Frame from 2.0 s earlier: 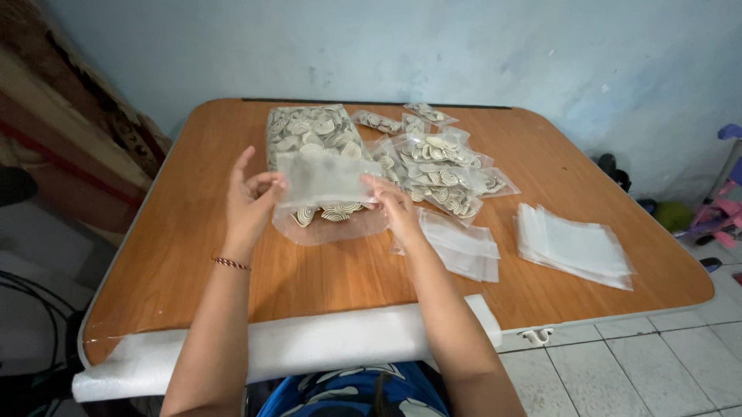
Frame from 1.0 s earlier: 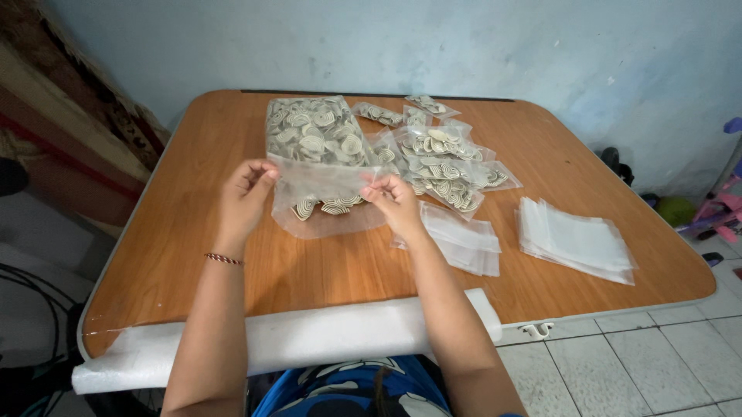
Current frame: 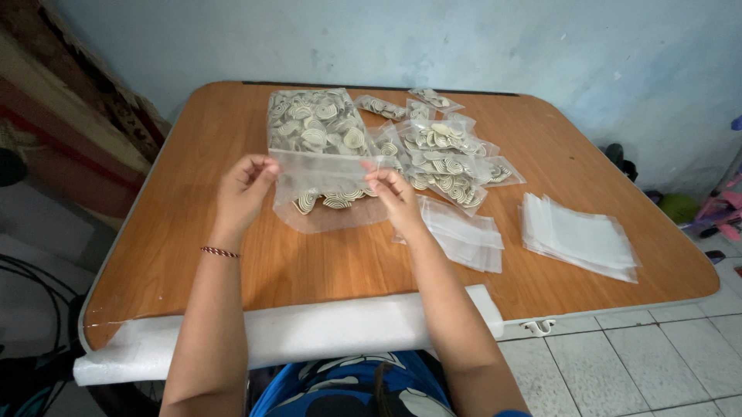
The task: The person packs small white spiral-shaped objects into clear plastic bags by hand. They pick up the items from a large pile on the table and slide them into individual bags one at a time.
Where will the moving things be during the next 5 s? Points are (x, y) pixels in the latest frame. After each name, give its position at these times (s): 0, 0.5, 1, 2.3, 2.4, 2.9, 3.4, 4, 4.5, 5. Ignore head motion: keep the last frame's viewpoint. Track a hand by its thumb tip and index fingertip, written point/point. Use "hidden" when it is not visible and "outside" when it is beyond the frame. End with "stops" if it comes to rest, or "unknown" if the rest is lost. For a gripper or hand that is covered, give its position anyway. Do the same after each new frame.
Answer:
small clear zip bag: (326, 173) (329, 177) (326, 174) (323, 177) (321, 177) (327, 171) (322, 173) (317, 153) (325, 153) (324, 163)
left hand: (274, 167)/(275, 163) (276, 168)/(278, 161) (282, 167)/(270, 162) (271, 168)/(271, 160) (265, 165)/(269, 159) (334, 196)/(333, 188) (332, 194)/(325, 200) (333, 191)/(327, 194) (332, 188)/(322, 199) (337, 193)/(327, 208)
right hand: (370, 182)/(364, 176) (378, 181)/(375, 174) (369, 181)/(372, 177) (372, 183)/(366, 169) (368, 184)/(362, 170) (349, 195)/(341, 190) (343, 197)/(342, 199) (339, 201)/(330, 182) (337, 201)/(340, 200) (351, 194)/(343, 193)

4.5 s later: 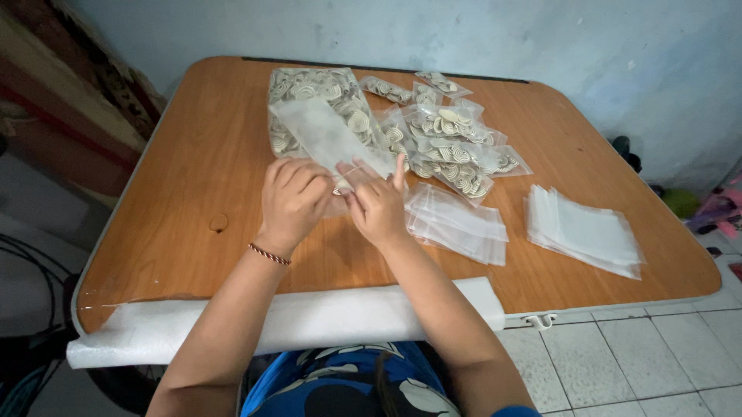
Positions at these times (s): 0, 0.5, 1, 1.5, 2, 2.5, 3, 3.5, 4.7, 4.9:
small clear zip bag: (329, 138) (328, 148) (321, 132) (301, 187) (281, 177) (270, 176) (268, 177) (308, 189) (271, 155) (273, 155)
left hand: (336, 176)/(325, 186) (341, 180)/(330, 195) (342, 189)/(342, 168) (334, 218)/(332, 160) (319, 192)/(299, 137) (310, 197)/(304, 144) (307, 198)/(302, 142) (341, 215)/(339, 160) (309, 162)/(241, 118) (311, 163)/(244, 116)
right hand: (340, 188)/(343, 188) (355, 182)/(347, 180) (349, 191)/(346, 187) (365, 195)/(341, 200) (351, 199)/(348, 186) (346, 201)/(342, 192) (363, 173)/(356, 171) (364, 168)/(355, 169) (349, 201)/(352, 184) (352, 200)/(352, 183)

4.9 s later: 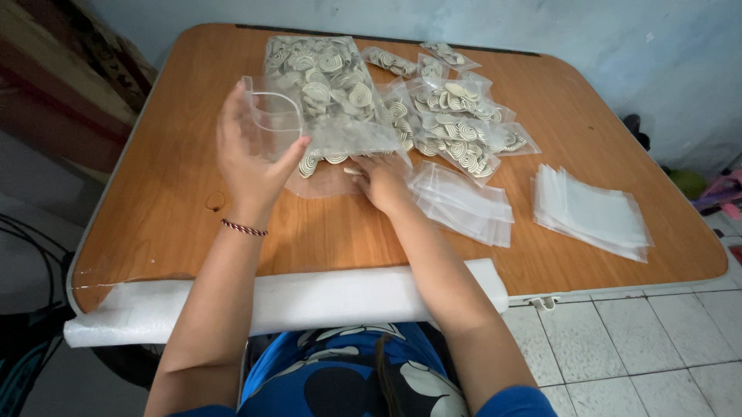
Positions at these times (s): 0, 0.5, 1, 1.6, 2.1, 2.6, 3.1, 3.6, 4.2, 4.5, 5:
small clear zip bag: (270, 129) (255, 136) (275, 141) (313, 160) (260, 120) (250, 116) (250, 117) (253, 118) (266, 121) (271, 123) (277, 127)
white spiral chip: (352, 170) (355, 165) (370, 145) (354, 159) hidden hidden hidden hidden hidden hidden hidden
white spiral chip: hidden hidden hidden hidden hidden hidden hidden hidden (351, 174) (339, 176) (338, 181)
left hand: (311, 138)/(237, 85) (310, 152)/(285, 96) (324, 164)/(313, 110) (348, 184)/(345, 129) (301, 130)/(230, 82) (297, 125)/(219, 77) (293, 124)/(215, 78) (287, 126)/(223, 81) (297, 129)/(238, 82) (300, 134)/(246, 83) (310, 144)/(251, 87)
right hand: (354, 178)/(354, 160) (357, 174)/(354, 169) (372, 152)/(371, 137) (376, 153)/(369, 139) (387, 144)/(375, 163) (353, 185)/(356, 169) (346, 178)/(347, 159) (349, 170)/(350, 154) (352, 169)/(372, 191) (346, 184)/(340, 181) (344, 185)/(332, 171)

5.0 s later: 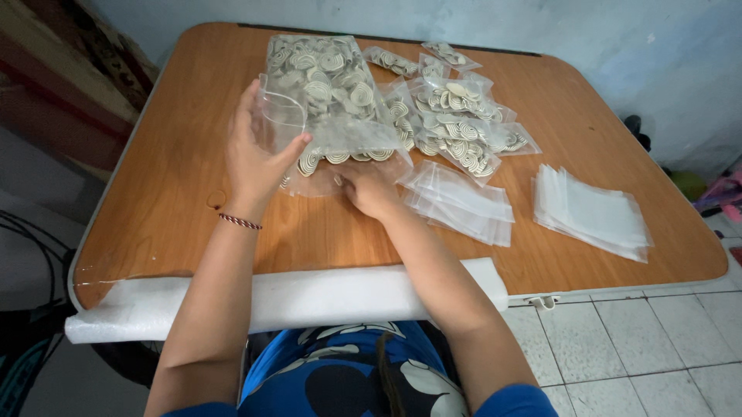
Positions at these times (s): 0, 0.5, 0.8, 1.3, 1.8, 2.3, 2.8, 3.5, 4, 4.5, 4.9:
small clear zip bag: (278, 124) (281, 131) (279, 144) (300, 152) (280, 142) (276, 135) (278, 137) (274, 131) (278, 134) (274, 134) (301, 152)
white spiral chip: (339, 180) (346, 174) (344, 162) (348, 152) hidden hidden hidden hidden hidden hidden hidden
white spiral chip: hidden hidden hidden hidden hidden hidden hidden hidden (320, 172) (331, 175) (347, 144)
left hand: (311, 141)/(253, 84) (320, 148)/(269, 89) (319, 164)/(300, 104) (335, 179)/(331, 122) (325, 160)/(298, 101) (316, 153)/(278, 88) (317, 153)/(277, 89) (316, 148)/(270, 86) (318, 153)/(277, 92) (314, 154)/(273, 91) (343, 171)/(323, 115)
right hand: (345, 184)/(333, 169) (343, 184)/(342, 176) (352, 157)/(353, 145) (360, 150)/(369, 144) (378, 148)/(367, 158) (358, 176)/(355, 162) (352, 177)/(353, 164) (306, 183)/(307, 170) (319, 180)/(323, 176) (344, 190)/(348, 161) (360, 146)/(367, 139)

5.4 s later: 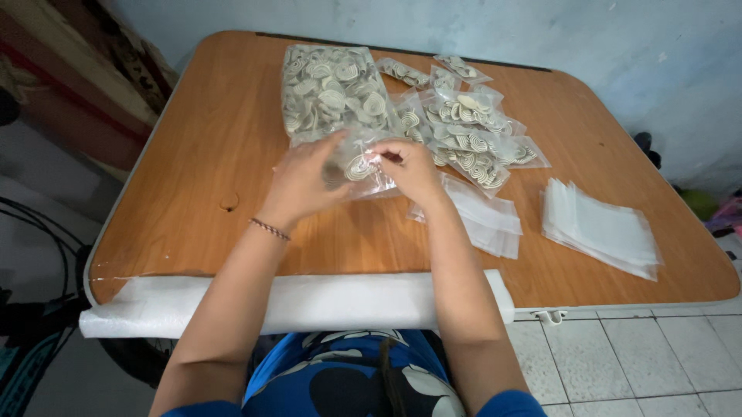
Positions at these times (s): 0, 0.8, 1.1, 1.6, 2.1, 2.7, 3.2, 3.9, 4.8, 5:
small clear zip bag: (335, 167) (342, 167) (344, 159) (346, 159) (349, 159) (346, 164) (343, 165) (338, 162) (356, 156) (359, 156)
white spiral chip: (361, 167) (351, 152) (347, 147) (333, 144) (339, 150) (321, 157) (320, 157) (319, 157) (341, 154) (343, 154)
left hand: (358, 192)/(351, 130) (342, 173)/(340, 156) (336, 160)/(332, 151) (347, 145)/(340, 144) (330, 145)/(336, 127) (346, 165)/(334, 147) (342, 159)/(328, 136) (336, 160)/(323, 135) (334, 145)/(338, 124) (336, 148)/(338, 119)
right hand: (376, 163)/(370, 154) (363, 159)/(363, 150) (379, 140)/(369, 128) (363, 147)/(360, 139) (367, 140)/(366, 140) (347, 157)/(359, 162) (354, 155)/(354, 151) (354, 150)/(351, 146) (350, 162)/(356, 136) (355, 162)/(360, 142)

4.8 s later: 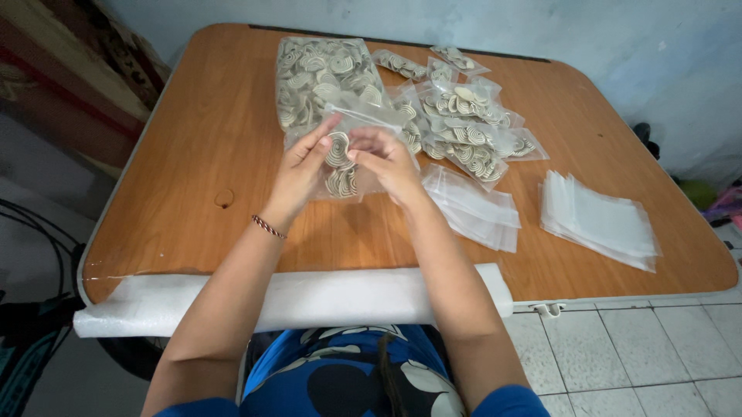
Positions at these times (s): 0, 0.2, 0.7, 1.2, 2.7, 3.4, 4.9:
small clear zip bag: (351, 151) (354, 150) (359, 137) (358, 139) (342, 154) (346, 173) (334, 149)
white spiral chip: (336, 148) (338, 148) (345, 138) (344, 141) (319, 153) (333, 167) hidden
left hand: (329, 139)/(333, 117) (331, 142)/(333, 112) (330, 142)/(335, 124) (328, 139)/(326, 129) (336, 155)/(331, 138) (346, 179)/(348, 147) (325, 146)/(325, 129)
right hand: (345, 156)/(351, 129) (351, 156)/(356, 136) (361, 146)/(357, 136) (356, 153)/(351, 141) (359, 140)/(371, 107) (355, 157)/(357, 158) (377, 129)/(377, 118)

